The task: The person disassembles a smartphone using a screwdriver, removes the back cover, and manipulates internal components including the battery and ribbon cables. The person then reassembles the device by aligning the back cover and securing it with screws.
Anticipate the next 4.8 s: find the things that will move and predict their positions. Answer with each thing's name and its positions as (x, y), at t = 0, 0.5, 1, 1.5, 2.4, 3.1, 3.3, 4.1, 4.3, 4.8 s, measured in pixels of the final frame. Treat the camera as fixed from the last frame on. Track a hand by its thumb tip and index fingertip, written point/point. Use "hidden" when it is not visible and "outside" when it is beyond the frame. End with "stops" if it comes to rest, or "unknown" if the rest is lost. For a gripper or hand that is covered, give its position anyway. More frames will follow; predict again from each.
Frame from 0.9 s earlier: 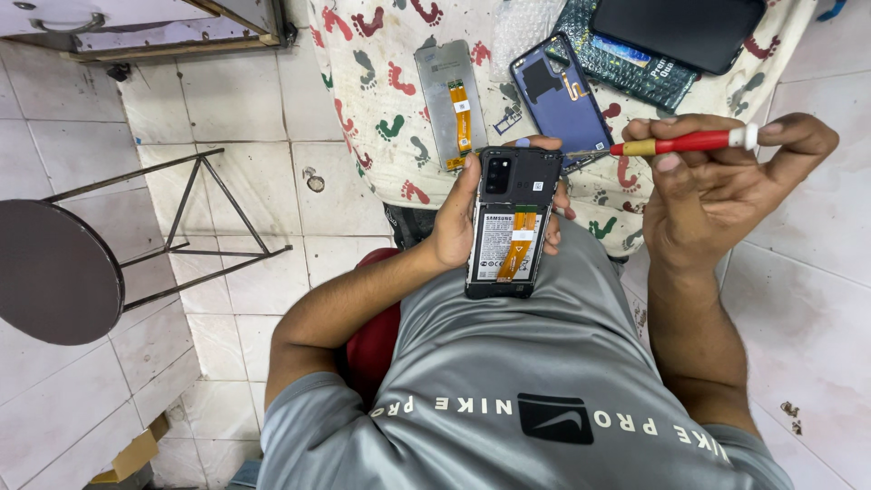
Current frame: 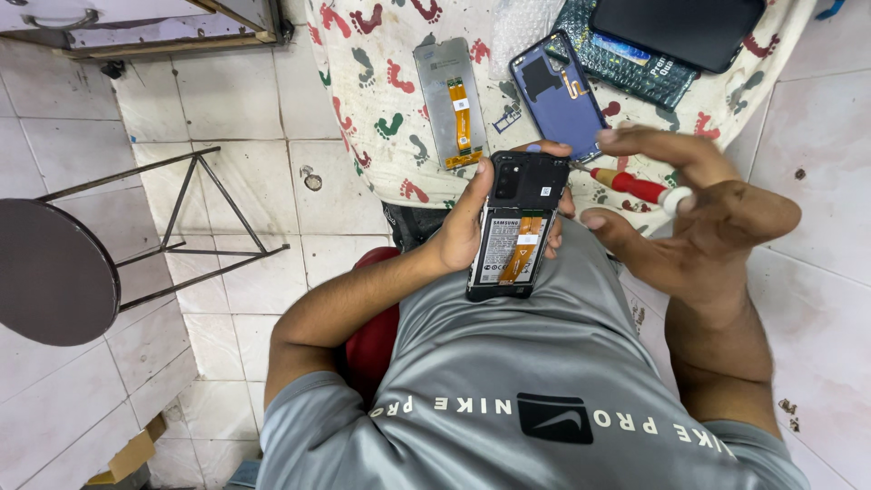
red and yellow screwdriver: (629, 184) (640, 181) (637, 177) (660, 171) (671, 142) (615, 192) (628, 172) (624, 174) (625, 177) (631, 175)
left hand: (476, 154)/(564, 152) (479, 153)/(568, 149) (483, 149)/(571, 145) (483, 150)/(574, 147) (483, 158)/(574, 143) (488, 157)/(571, 147) stops
right hand: (600, 189)/(707, 189) (618, 185)/(739, 194) (618, 189)/(724, 187) (660, 162)/(766, 157) (661, 155)/(761, 147) (597, 192)/(688, 190) (598, 184)/(705, 188) (605, 183)/(702, 190) (611, 181)/(709, 181) (612, 187)/(716, 180)

